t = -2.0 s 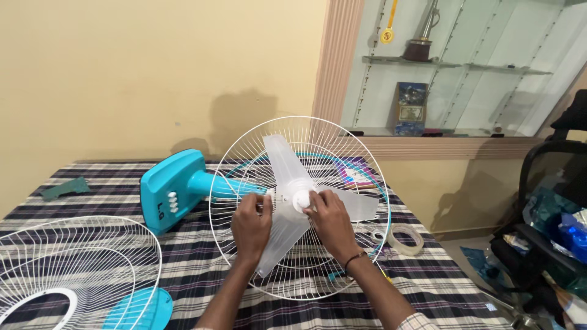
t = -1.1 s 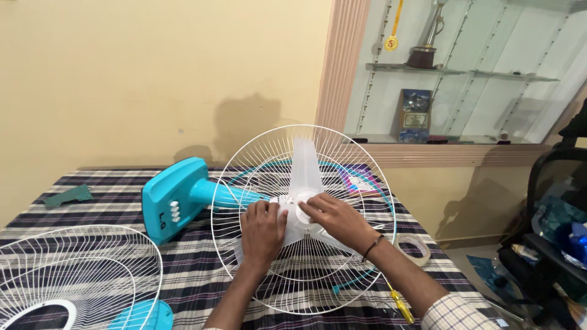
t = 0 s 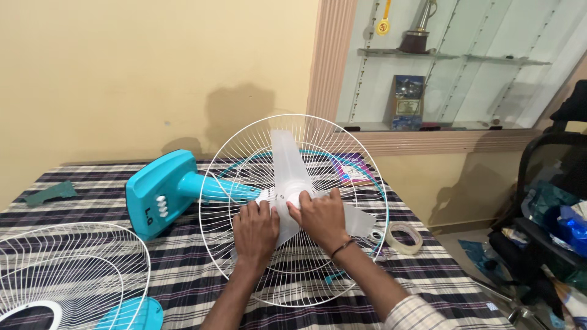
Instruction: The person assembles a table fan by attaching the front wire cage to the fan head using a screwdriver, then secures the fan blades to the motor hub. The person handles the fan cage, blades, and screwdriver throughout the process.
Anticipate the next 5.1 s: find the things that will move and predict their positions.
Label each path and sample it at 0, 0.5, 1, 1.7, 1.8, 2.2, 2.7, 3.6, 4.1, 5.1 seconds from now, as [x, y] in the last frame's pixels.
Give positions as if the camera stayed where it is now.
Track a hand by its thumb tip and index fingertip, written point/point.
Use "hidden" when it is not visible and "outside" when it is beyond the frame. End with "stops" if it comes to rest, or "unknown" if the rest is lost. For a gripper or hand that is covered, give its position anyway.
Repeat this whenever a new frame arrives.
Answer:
left hand: [275, 210]/[264, 211] [282, 220]/[271, 227] [277, 211]/[261, 204] [315, 199]/[301, 200] [315, 200]/[301, 200] [313, 199]/[293, 201] [315, 201]/[295, 207] [301, 209]/[298, 192] [288, 219]/[276, 203] [293, 221]/[278, 203]
right hand: [287, 205]/[307, 208] [290, 202]/[308, 211] [361, 200]/[371, 188] [336, 218]/[335, 190] [336, 218]/[336, 191] [336, 216]/[336, 191] [336, 215]/[336, 190] [335, 217]/[335, 193] [335, 217]/[335, 192] [309, 216]/[296, 202]

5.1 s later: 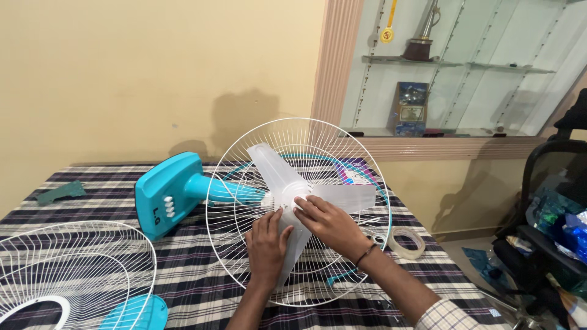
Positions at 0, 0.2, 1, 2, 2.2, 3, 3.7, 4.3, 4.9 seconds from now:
right hand: [310, 223]/[297, 209] [307, 219]/[297, 206] [305, 209]/[314, 192] [314, 223]/[299, 207] [307, 216]/[298, 200] [310, 212]/[325, 186] [323, 229]/[297, 210] [299, 209]/[300, 200] [306, 213]/[317, 204]

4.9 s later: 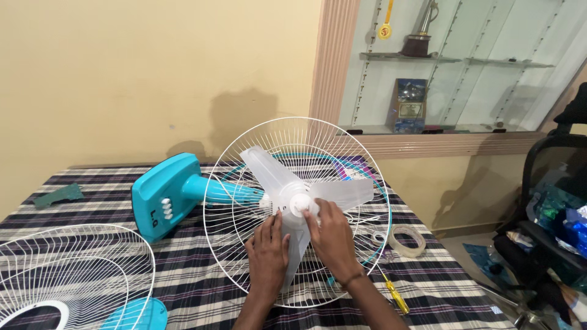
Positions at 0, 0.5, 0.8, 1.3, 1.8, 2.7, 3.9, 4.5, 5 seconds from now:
left hand: [289, 236]/[278, 215] [291, 210]/[281, 202] [309, 194]/[289, 203] [300, 213]/[308, 202] [297, 221]/[309, 201] [303, 212]/[307, 201] [287, 243]/[277, 221] stops
right hand: [305, 213]/[316, 203] [336, 253]/[342, 229] [336, 255]/[341, 234] [335, 255]/[340, 235] [335, 255]/[340, 235] [335, 257]/[339, 236] [317, 234]/[286, 224] [311, 221]/[296, 203] [291, 204]/[305, 202]

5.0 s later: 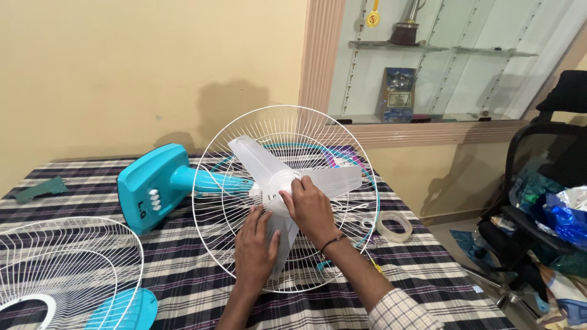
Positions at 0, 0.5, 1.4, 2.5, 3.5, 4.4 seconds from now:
left hand: [278, 232]/[268, 211] [272, 214]/[263, 197] [277, 216]/[277, 182] [277, 214]/[273, 182] [279, 215]/[270, 185] [278, 218]/[271, 189]
right hand: [281, 193]/[295, 191] [306, 206]/[300, 178] [289, 200]/[300, 195] [306, 209]/[287, 191] [295, 206]/[299, 181] [304, 209]/[286, 192]

